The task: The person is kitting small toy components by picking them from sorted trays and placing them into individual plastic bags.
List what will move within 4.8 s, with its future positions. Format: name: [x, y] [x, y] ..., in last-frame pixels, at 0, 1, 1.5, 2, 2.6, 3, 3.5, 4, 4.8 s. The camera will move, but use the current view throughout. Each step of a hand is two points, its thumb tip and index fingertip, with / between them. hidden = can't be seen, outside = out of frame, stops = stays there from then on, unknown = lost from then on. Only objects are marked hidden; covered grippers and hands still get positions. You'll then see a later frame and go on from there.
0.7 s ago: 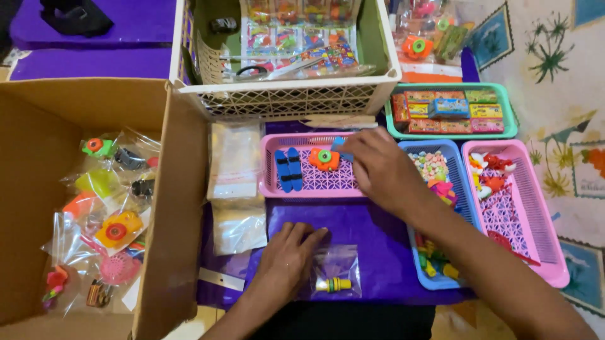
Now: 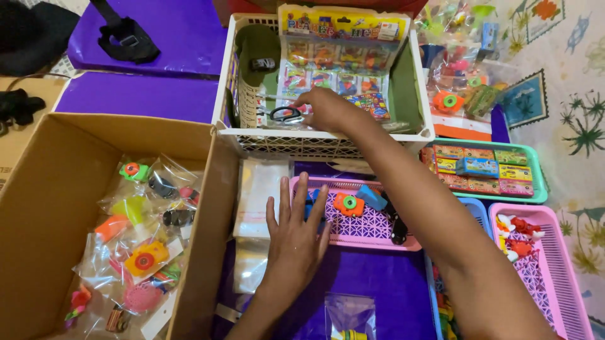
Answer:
black-handled scissors: [301, 115] [468, 81] [462, 63] [475, 41] [475, 42] [475, 42] [475, 42] hidden hidden
left hand: [329, 225]/[326, 188] [343, 246]/[346, 223] [345, 256]/[350, 231] [339, 252]/[345, 226] [347, 254]/[353, 231] [356, 257]/[359, 223] [350, 252]/[356, 226] [346, 283]/[348, 266] [342, 312]/[343, 303]
right hand: [302, 124]/[293, 106] [465, 110]/[452, 95] [457, 88]/[446, 84] [465, 74]/[467, 43] [452, 133]/[443, 119] [448, 135]/[442, 120] [452, 112]/[446, 100] [413, 271]/[407, 272] [358, 314]/[358, 295]

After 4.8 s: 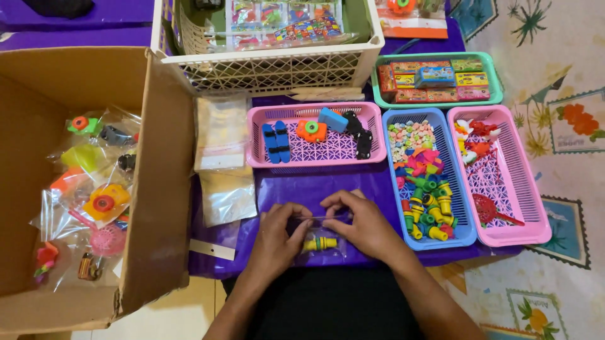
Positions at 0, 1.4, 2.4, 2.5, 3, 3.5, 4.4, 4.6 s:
clear zip bag with yellow and green toy: [321, 237] [316, 231] [318, 234] [318, 231] [320, 224] [314, 227] [286, 217] [271, 214]
left hand: [310, 225]/[310, 216] [312, 223]/[299, 198] [301, 213]/[288, 181] [299, 213]/[286, 181] [313, 221]/[314, 204] [296, 205]/[305, 203] [280, 234]/[274, 211] [237, 262]/[199, 220]
right hand: [327, 226]/[325, 208] [314, 220]/[314, 216] [333, 210]/[330, 210] [332, 208]/[329, 207] [337, 205]/[332, 205] [321, 211]/[323, 213] [292, 232]/[293, 215] [278, 223]/[276, 207]

